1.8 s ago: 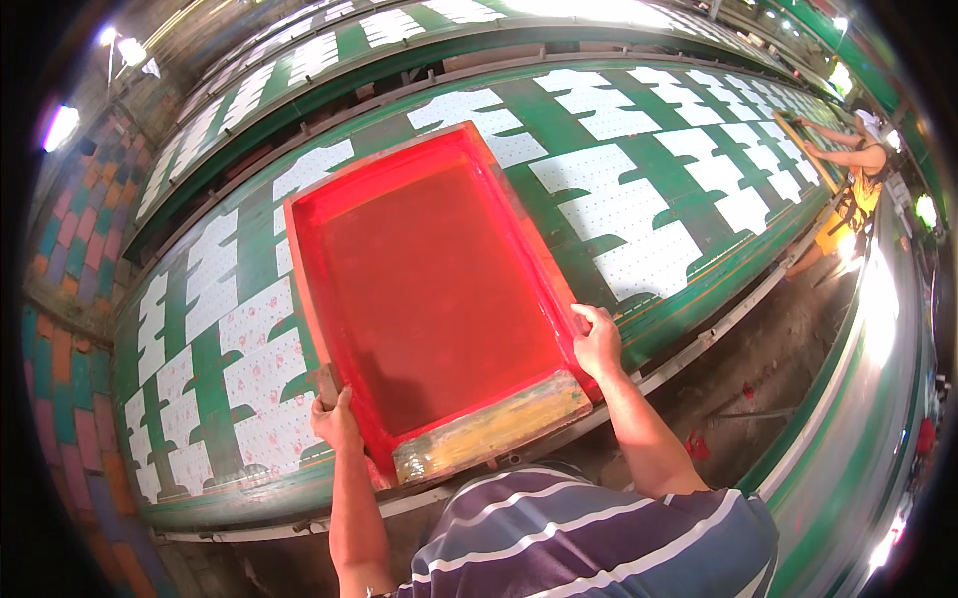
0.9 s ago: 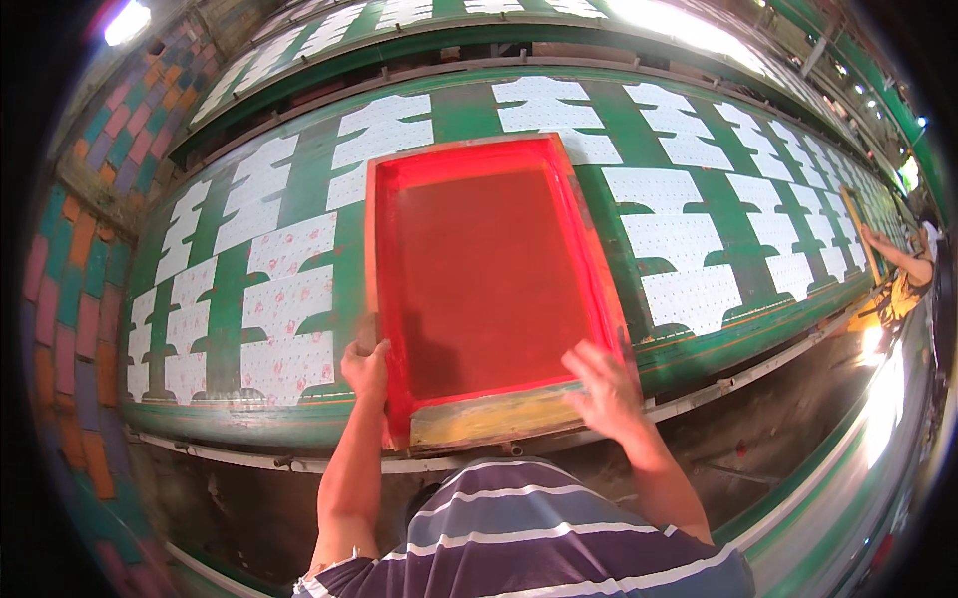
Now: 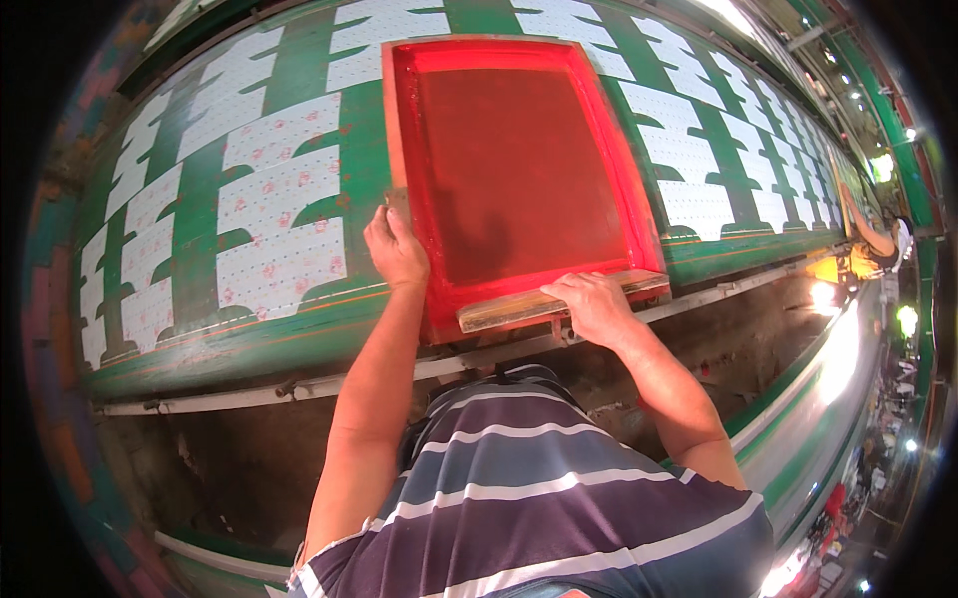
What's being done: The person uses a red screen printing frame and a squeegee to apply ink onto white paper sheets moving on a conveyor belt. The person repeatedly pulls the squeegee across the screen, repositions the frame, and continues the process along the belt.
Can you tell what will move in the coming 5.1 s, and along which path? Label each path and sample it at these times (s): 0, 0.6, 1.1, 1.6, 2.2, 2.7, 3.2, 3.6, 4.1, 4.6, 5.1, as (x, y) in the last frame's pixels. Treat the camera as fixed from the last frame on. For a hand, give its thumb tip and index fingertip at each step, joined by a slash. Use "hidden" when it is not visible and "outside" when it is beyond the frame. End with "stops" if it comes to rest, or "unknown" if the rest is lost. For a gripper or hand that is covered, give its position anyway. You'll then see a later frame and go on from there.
red screen printing frame: (516, 172) (511, 171) (506, 166) (505, 166) (511, 180) (519, 176) (502, 172) (539, 177) (526, 175) (551, 163) (642, 157)
wooden squeegee: (561, 300) (530, 187) (496, 74) (499, 68) (540, 195) (559, 295) (579, 301) (538, 307) (546, 315) (565, 307) (667, 279)
left hand: (392, 212)/(382, 207) (384, 229)/(376, 220) (382, 241)/(369, 235) (380, 239)/(372, 234) (383, 219)/(375, 217) (397, 208)/(371, 209) (365, 204)/(357, 229) (354, 210)/(340, 235) (367, 225)/(363, 254) (387, 227)/(376, 230) (535, 200)/(522, 202)
right hand: (575, 303)/(549, 289) (531, 190)/(514, 178) (501, 74)/(480, 70) (505, 66)/(491, 68) (545, 199)/(522, 197) (536, 318)/(536, 286) (608, 334)/(613, 304) (655, 277)/(658, 253) (635, 260)/(638, 231) (662, 247)/(663, 221) (718, 241)/(721, 220)

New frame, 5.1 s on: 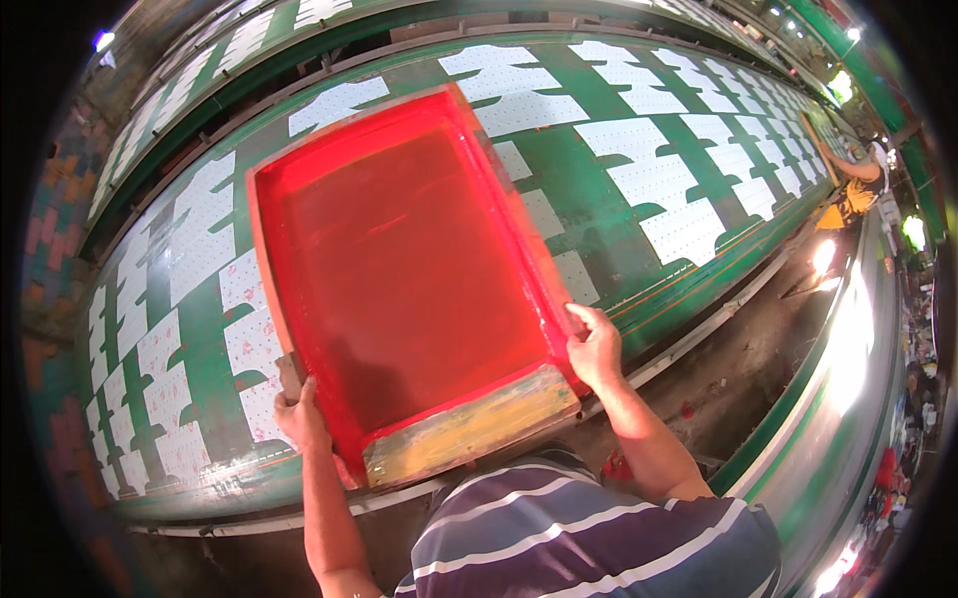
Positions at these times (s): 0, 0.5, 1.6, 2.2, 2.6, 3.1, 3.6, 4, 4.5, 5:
red screen printing frame: (410, 281) (485, 258) (492, 265) (491, 271) (492, 264) (485, 261) (482, 257) (488, 261) (494, 270) (499, 260)
wooden squeegee: (473, 428) (549, 397) (556, 371) (567, 386) (530, 315) (459, 185) (444, 145) (461, 176) (534, 316) (557, 383)
left hand: (308, 379)/(298, 384) (383, 357)/(368, 365) (399, 333)/(387, 348) (390, 336)/(377, 330) (389, 346)/(377, 339) (387, 362)/(375, 356) (387, 370)/(377, 365) (384, 362)/(378, 359) (381, 343)/(373, 341) (398, 335)/(358, 330)
right hand: (576, 335)/(571, 305) (633, 309)/(631, 283) (572, 373)/(544, 364) (575, 388)/(552, 378) (537, 316)/(514, 309) (468, 185)/(446, 183) (450, 142)/(437, 147) (471, 174)/(453, 180) (541, 319)/(519, 321) (544, 420)/(538, 380)

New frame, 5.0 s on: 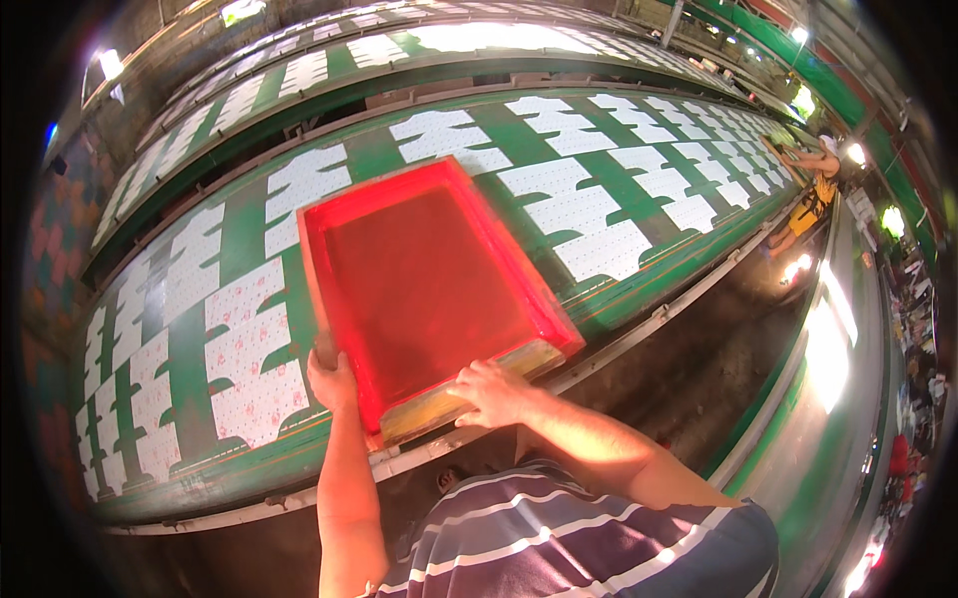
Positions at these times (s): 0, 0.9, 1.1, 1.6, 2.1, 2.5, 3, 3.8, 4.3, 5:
red screen printing frame: (427, 292) (427, 290) (425, 287) (460, 255) (552, 227) (574, 226) (585, 222) (586, 231) (586, 232) (573, 229)
wooden squeegee: (472, 390) (470, 408) (474, 405) (510, 374) (611, 323) (631, 317) (639, 306) (639, 287) (643, 294) (557, 191)
left hand: (341, 354)/(310, 349) (327, 370)/(321, 380) (331, 373)/(322, 381) (348, 352)/(343, 356) (479, 299)/(469, 306) (512, 290)/(496, 302) (522, 281)/(508, 296) (523, 265)/(501, 272) (523, 268)/(504, 272) (524, 287)/(508, 288)
right hand: (460, 425)/(454, 388) (537, 316)/(537, 286) (543, 313)/(534, 287) (573, 277)/(564, 253) (650, 256)/(644, 236) (663, 253)/(657, 234) (666, 253)/(662, 230) (646, 286)/(630, 286) (647, 296)/(631, 290) (559, 191)/(545, 190)

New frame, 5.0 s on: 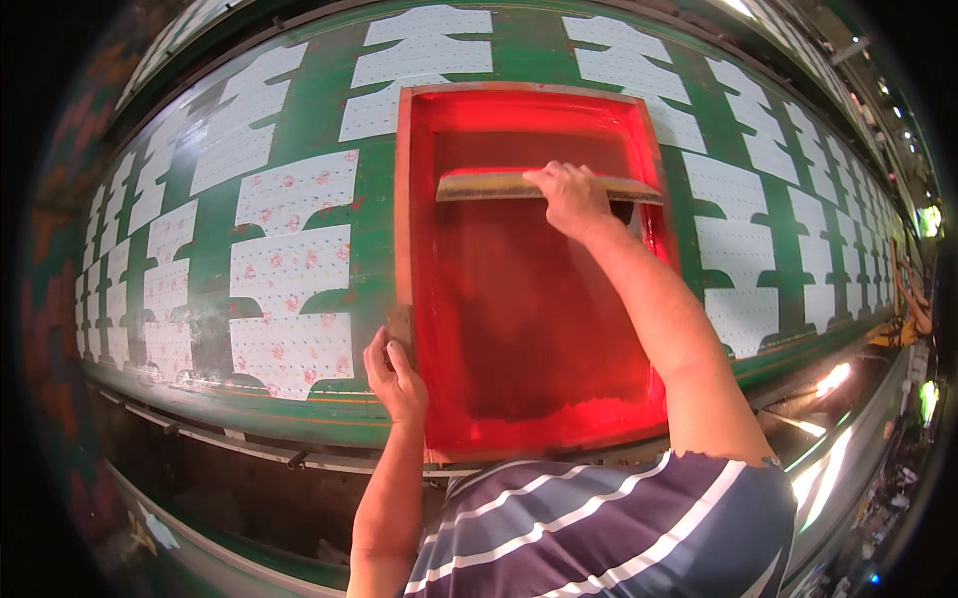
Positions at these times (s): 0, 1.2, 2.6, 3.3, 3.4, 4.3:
red screen printing frame: (531, 266) (537, 273) (561, 273) (558, 267) (556, 264) (710, 254)
wooden squeegee: (548, 187) (548, 221) (546, 407) (545, 416) (546, 416) (701, 390)
left hand: (392, 341)/(382, 327) (389, 328)/(379, 317) (389, 307)/(371, 311) (393, 319)/(380, 323) (391, 318)/(380, 323) (595, 306)/(577, 307)
right hand: (552, 189)/(530, 178) (557, 229)/(538, 224) (647, 395)/(656, 375) (658, 346)/(665, 318) (660, 347)/(663, 320) (767, 325)/(771, 309)

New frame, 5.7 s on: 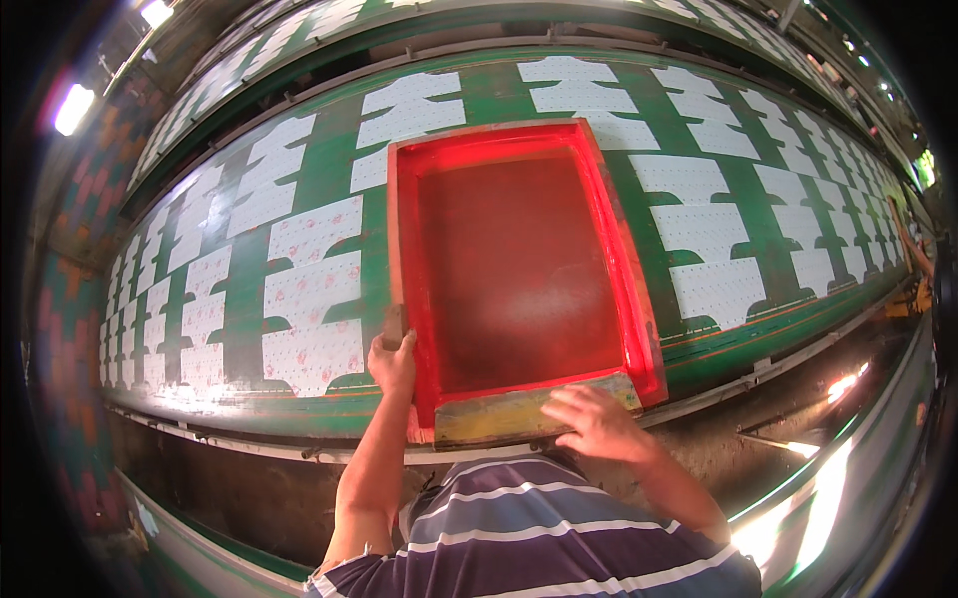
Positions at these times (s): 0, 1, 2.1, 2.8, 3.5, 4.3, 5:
wooden squeegee: (536, 413) (540, 398) (520, 265) (500, 147) (520, 245) (544, 402) (539, 407)
left hand: (409, 330)/(389, 337) (393, 284)/(395, 279) (388, 295)/(390, 290) (382, 306)/(383, 297) (384, 299)/(384, 292) (406, 312)/(389, 314) (396, 331)/(378, 341)
right hand: (563, 435)/(551, 404) (554, 401)/(533, 391) (526, 269)/(507, 258) (503, 149)/(490, 150) (526, 249)/(508, 248) (527, 434)/(528, 399) (638, 340)/(649, 310)

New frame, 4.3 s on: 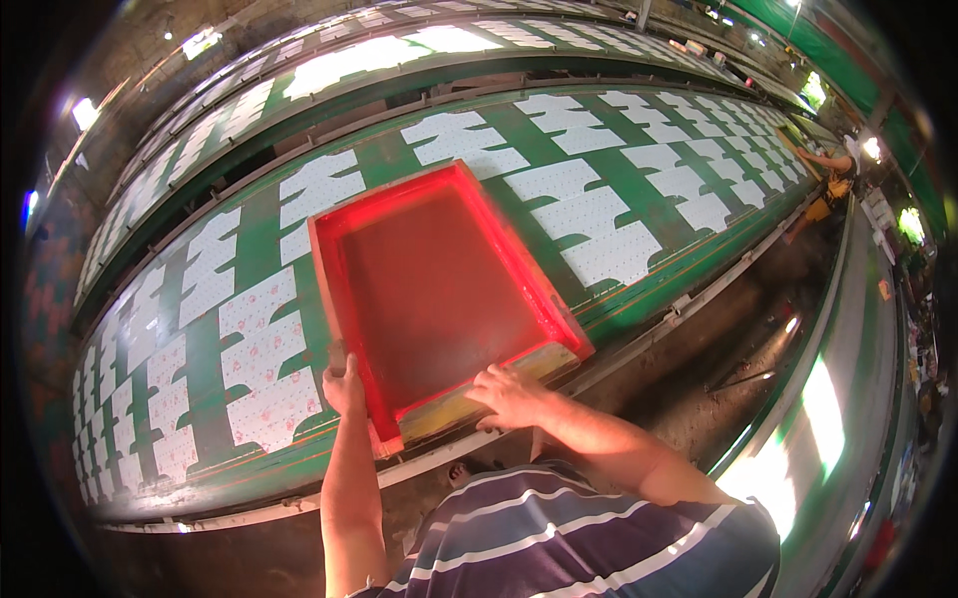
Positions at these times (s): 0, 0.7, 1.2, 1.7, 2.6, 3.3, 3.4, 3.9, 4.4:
red screen printing frame: (437, 299) (439, 296) (438, 296) (456, 272) (577, 230) (589, 228) (592, 227) stops
wooden squeegee: (486, 393) (486, 404) (491, 404) (509, 388) (643, 317) (652, 311) (653, 307) (657, 290) (659, 299)
left hand: (348, 356)/(335, 365) (344, 375)/(330, 390) (351, 376)/(342, 393) (356, 364)/(352, 384) (526, 294)/(515, 310) (540, 291)/(525, 306) (539, 292)/(525, 308) (543, 287)/(519, 299) (544, 276)/(515, 282)
right hand: (481, 427)/(471, 395) (554, 319)/(554, 291) (557, 315)/(551, 297) (573, 292)/(570, 282) (672, 254)/(668, 245) (677, 251)/(674, 240) (676, 254)/(673, 239) (666, 294)/(650, 289) (663, 299)/(648, 299)

